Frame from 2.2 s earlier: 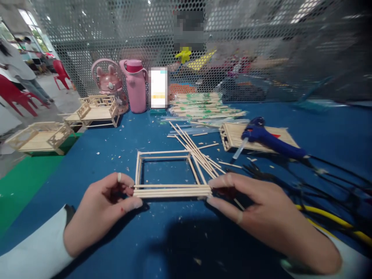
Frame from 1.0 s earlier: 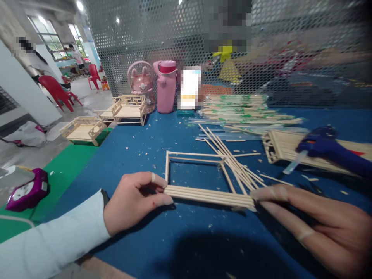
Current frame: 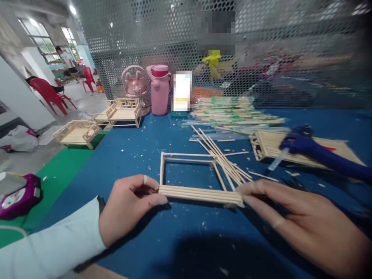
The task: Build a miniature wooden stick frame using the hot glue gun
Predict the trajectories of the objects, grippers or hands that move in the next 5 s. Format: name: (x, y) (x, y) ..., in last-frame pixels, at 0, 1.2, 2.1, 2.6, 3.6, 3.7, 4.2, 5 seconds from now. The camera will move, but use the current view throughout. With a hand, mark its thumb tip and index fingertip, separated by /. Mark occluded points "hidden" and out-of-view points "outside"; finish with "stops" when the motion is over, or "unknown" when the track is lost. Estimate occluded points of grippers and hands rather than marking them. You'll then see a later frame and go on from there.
thin wooden stick: (199, 190) (160, 180) (210, 189) (278, 245) (231, 184) (232, 185) (220, 187) (230, 192)
blue-handled cutters: (285, 190) (285, 190) (338, 188) (313, 125) (230, 172) (230, 173) (233, 180) (239, 176)
left hand: (166, 197)/(160, 194) (244, 196)/(226, 198) (227, 198)/(224, 192) (270, 236)/(275, 253) (229, 190)/(208, 218) (226, 188)/(207, 215) (246, 205)/(226, 189) (262, 213)/(213, 229)
right hand: (245, 197)/(238, 198) (260, 206)/(237, 200) outside unknown

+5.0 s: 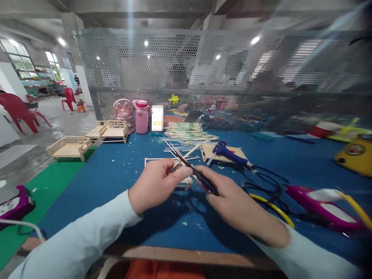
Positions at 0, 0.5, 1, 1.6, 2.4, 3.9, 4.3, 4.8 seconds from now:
thin wooden stick: (178, 164) (157, 170) (176, 169) (167, 177) stops
blue-handled cutters: (198, 174) (216, 182) hidden hidden hidden hidden hidden hidden
left hand: (188, 168)/(173, 183) (166, 169)/(177, 164) (173, 173)/(178, 163) (142, 174)/(148, 170) (148, 180)/(149, 184) (149, 184)/(147, 186) stops
right hand: (210, 191)/(190, 172) (208, 188)/(218, 176) (192, 172)/(186, 174) (186, 172)/(183, 177) (192, 183)/(183, 175) (193, 186)/(188, 179) (193, 186)/(192, 182) (190, 182)/(191, 180)

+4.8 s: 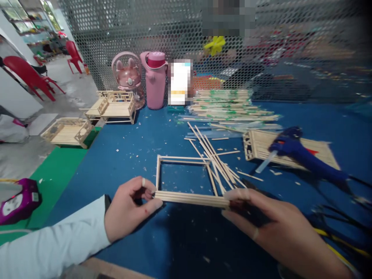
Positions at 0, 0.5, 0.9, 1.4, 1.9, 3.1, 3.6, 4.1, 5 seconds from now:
thin wooden stick: (191, 195) (191, 196) (194, 196) (204, 199) (204, 197) (186, 193) (185, 191) (185, 194) (203, 196)
left hand: (161, 198)/(154, 198) (159, 199)/(156, 199) (168, 193)/(160, 189) (191, 212)/(202, 201) (195, 210)/(200, 199) unknown
right hand: (225, 207)/(227, 205) (226, 205)/(228, 206) (226, 205)/(228, 207) (239, 207)/(233, 185) (233, 205)/(222, 198) (223, 209)/(211, 203) (222, 207)/(211, 202) (226, 207)/(213, 202) (243, 202)/(230, 204)

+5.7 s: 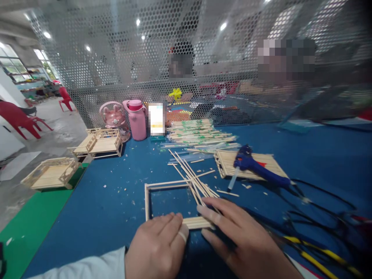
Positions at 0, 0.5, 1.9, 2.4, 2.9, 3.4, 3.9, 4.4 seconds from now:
thin wooden stick: (186, 219) (169, 217) (167, 218) (168, 218) (179, 222) (193, 227) (189, 220) (188, 216)
left hand: (184, 237)/(190, 226) (147, 200)/(152, 194) (151, 225)/(143, 194) (151, 222)/(146, 193) (171, 240)/(180, 214) (173, 237)/(193, 222) (171, 238)/(186, 224) (171, 233)/(186, 224)
right hand: (208, 226)/(195, 210) (207, 228)/(185, 220) (199, 233)/(179, 219) (200, 233)/(180, 220) (203, 232)/(183, 223) (265, 201)/(256, 189) (254, 215)/(241, 213) (219, 218)/(206, 209)

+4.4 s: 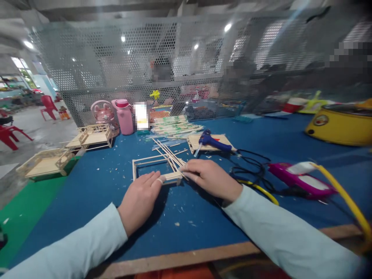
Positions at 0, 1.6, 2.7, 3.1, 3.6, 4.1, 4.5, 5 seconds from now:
thin wooden stick: (166, 174) (160, 178) (152, 179) (153, 178) (160, 174) stops
red and yellow scissors: (253, 188) hidden (197, 203) (192, 201) (213, 191) (214, 154) (181, 165) (176, 175)
short wooden stick piece: hidden hidden hidden hidden hidden (159, 143) (152, 158) (156, 169)
left hand: (155, 185)/(165, 178) (155, 185)/(164, 179) (158, 184)/(164, 178) (158, 185)/(164, 179) (166, 166)/(162, 173) (162, 146)/(163, 153) (155, 156)/(156, 170) (155, 169)/(158, 183)

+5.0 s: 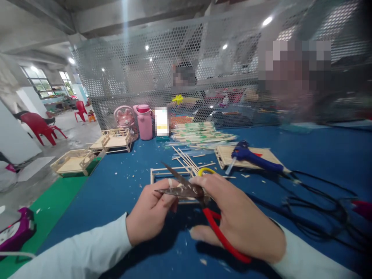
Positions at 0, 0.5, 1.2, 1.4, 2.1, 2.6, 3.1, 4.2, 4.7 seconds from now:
red and yellow scissors: (203, 199) (202, 201) (202, 206) (203, 207) (222, 202) (203, 203) (203, 204) (227, 190) (293, 237)
short wooden stick piece: (178, 187) (176, 187) (180, 194) (181, 196) (179, 185) (175, 188) (178, 192) (184, 191) hidden
left hand: (177, 187)/(179, 205) (176, 190)/(177, 209) (179, 196)/(179, 217) (179, 197)/(181, 216) (176, 186)/(184, 194) (178, 190)/(186, 195) (182, 195)/(192, 201) (180, 194)/(191, 195) (175, 191)/(187, 186)
right hand: (189, 229)/(188, 186) (188, 229)/(186, 185) (189, 240)/(185, 192) (200, 206)/(188, 194) (208, 197)/(198, 188) (185, 213)/(188, 186) (184, 219)/(187, 189) (209, 192)/(212, 172) (299, 241)/(278, 223)

